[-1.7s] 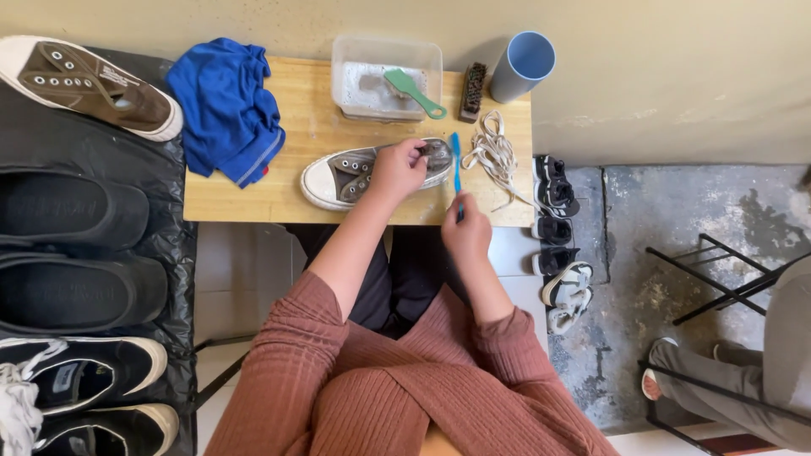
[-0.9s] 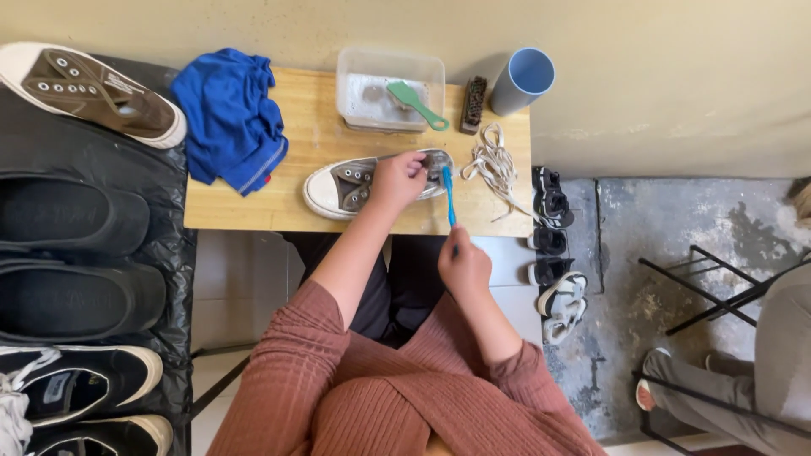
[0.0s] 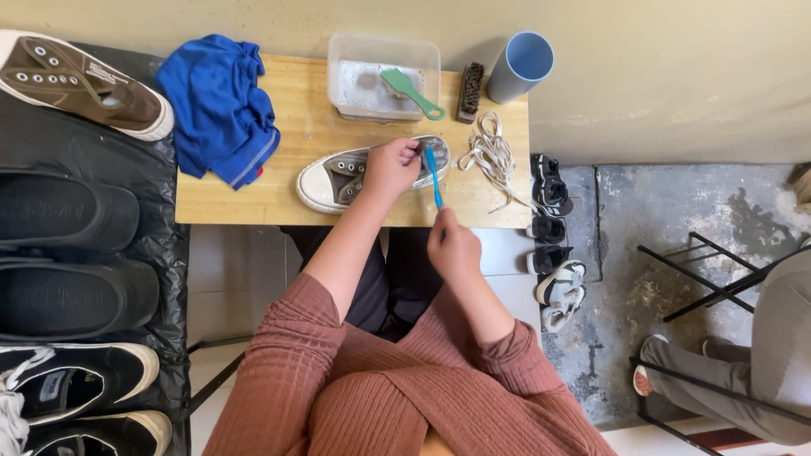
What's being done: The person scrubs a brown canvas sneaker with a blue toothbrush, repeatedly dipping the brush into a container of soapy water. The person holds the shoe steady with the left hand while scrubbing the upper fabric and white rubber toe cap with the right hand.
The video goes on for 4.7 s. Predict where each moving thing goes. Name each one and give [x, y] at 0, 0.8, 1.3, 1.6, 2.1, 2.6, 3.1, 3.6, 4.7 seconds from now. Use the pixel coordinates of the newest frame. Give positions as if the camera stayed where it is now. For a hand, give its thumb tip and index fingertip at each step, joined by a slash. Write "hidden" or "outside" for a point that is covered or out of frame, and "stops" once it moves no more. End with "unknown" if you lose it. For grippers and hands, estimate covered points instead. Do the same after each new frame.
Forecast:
brown canvas sneaker: [366, 175] [364, 175] [367, 183] [366, 186] [370, 191] [370, 188] [370, 187] [373, 183] [395, 165]
blue toothbrush: [436, 189] [455, 190] [440, 123] [383, 113] [453, 182] [430, 171] [453, 174] [470, 160] [394, 165]
left hand: [417, 160]/[418, 145] [415, 164]/[416, 150] [431, 186]/[425, 162] [433, 194]/[433, 183] [439, 192]/[442, 184] [441, 187]/[441, 187] [439, 189]/[440, 188] [436, 187]/[438, 183] [355, 203]/[327, 159]
right hand: [442, 213]/[445, 218] [450, 228]/[454, 230] [453, 150]/[454, 142] [393, 124]/[394, 121] [464, 198]/[463, 194] [451, 188]/[449, 180] [469, 184]/[467, 177] [491, 176]/[489, 169] [403, 191]/[405, 188]

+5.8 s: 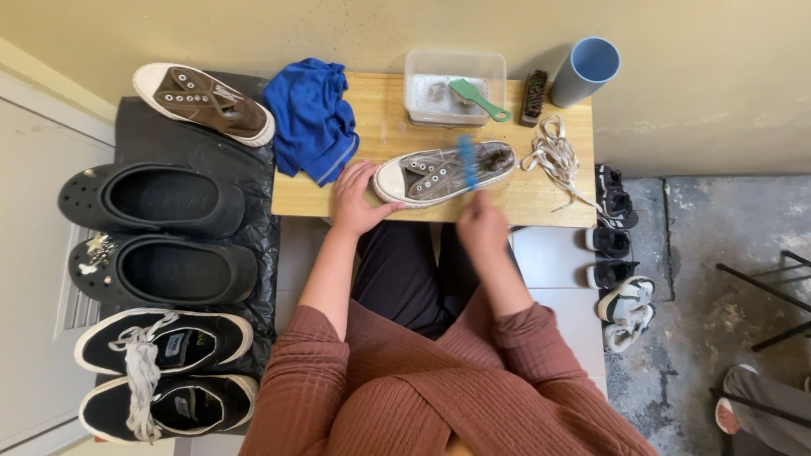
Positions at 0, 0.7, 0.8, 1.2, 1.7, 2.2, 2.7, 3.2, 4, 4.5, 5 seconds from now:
blue toothbrush: [471, 175] [451, 194] [438, 198] [476, 192] [447, 104] [424, 208] [457, 207] [437, 223] [494, 208] [447, 221] [481, 212]
right hand: [468, 206]/[470, 205] [458, 226]/[462, 224] [453, 225]/[457, 226] [482, 212]/[484, 209] [457, 121]/[460, 120] [436, 237]/[439, 240] [462, 231]/[466, 231] [454, 245]/[462, 247] [485, 241]/[489, 240] [465, 248]/[467, 245] [481, 245]/[483, 240]

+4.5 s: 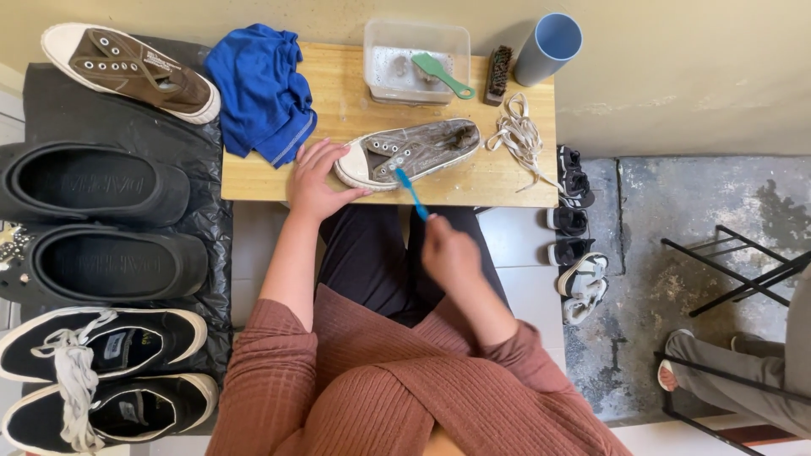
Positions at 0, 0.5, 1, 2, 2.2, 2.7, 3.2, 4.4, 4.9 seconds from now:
blue toothbrush: [417, 201] [451, 190] [471, 181] [419, 162] [434, 156] [369, 189] [400, 197] [467, 187] [457, 192]
left hand: [369, 194]/[348, 152] [369, 195]/[348, 152] [368, 193]/[349, 150] [370, 198]/[348, 151] [368, 201]/[345, 156] [371, 201]/[327, 151] stops
right hand: [435, 229]/[437, 225] [452, 224]/[454, 219] [470, 208]/[472, 207] [421, 202]/[427, 188] [428, 198]/[433, 187] [386, 215]/[391, 212] [418, 228]/[416, 220] [466, 222]/[471, 217] [465, 228]/[467, 225]

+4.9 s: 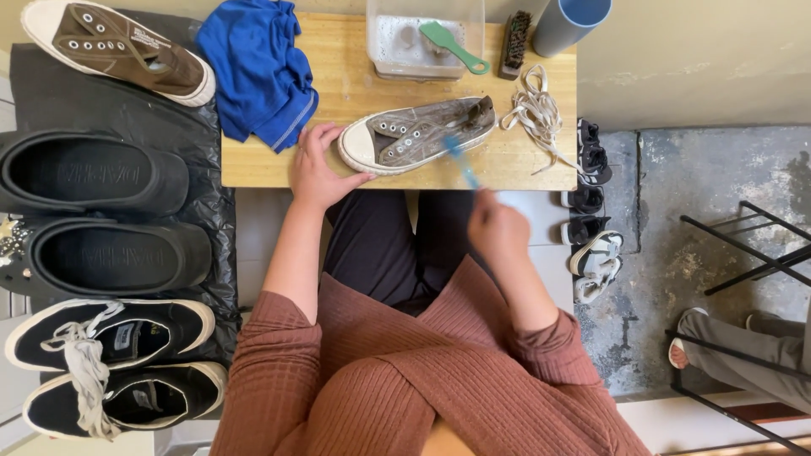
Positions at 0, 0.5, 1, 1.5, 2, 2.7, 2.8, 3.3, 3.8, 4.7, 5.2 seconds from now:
brown canvas sneaker: [417, 136] [418, 134] [414, 136] [396, 134] [401, 119] [407, 114] [407, 111] [409, 114] stops
blue toothbrush: [466, 170] [428, 193] [500, 156] [416, 38] [457, 60] [440, 142] [393, 166] [437, 156] [476, 145] [495, 132] [436, 144]
left hand: [369, 178]/[330, 128] [371, 177]/[333, 127] [376, 186]/[354, 124] [375, 171]/[355, 126] [370, 148]/[340, 114] [371, 138]/[346, 113] [371, 136]/[346, 111] [369, 136]/[344, 112] [363, 134]/[340, 111] [367, 141]/[340, 112] [370, 140]/[342, 111]
right hand: [473, 208]/[476, 204] [451, 217]/[452, 218] [494, 194]/[495, 191] [432, 59]/[430, 61] [464, 103]/[464, 96] [440, 186]/[438, 196] [422, 196]/[422, 207] [441, 191]/[441, 209] [469, 181]/[466, 193] [487, 171]/[485, 174] [445, 184]/[445, 188]

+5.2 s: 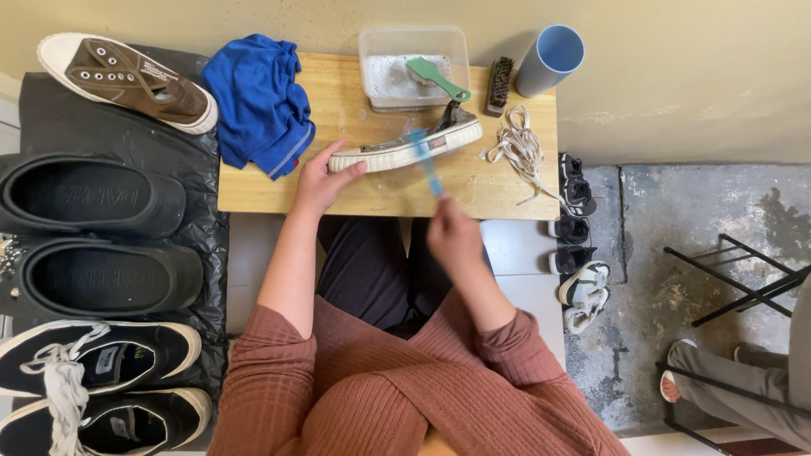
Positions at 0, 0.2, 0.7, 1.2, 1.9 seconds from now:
blue toothbrush: [431, 171] [398, 190] [454, 173] [459, 172] [427, 170]
right hand: [439, 209]/[438, 213] [421, 220]/[421, 228] [450, 212]/[447, 222] [466, 202]/[465, 212] [439, 201]/[439, 202]

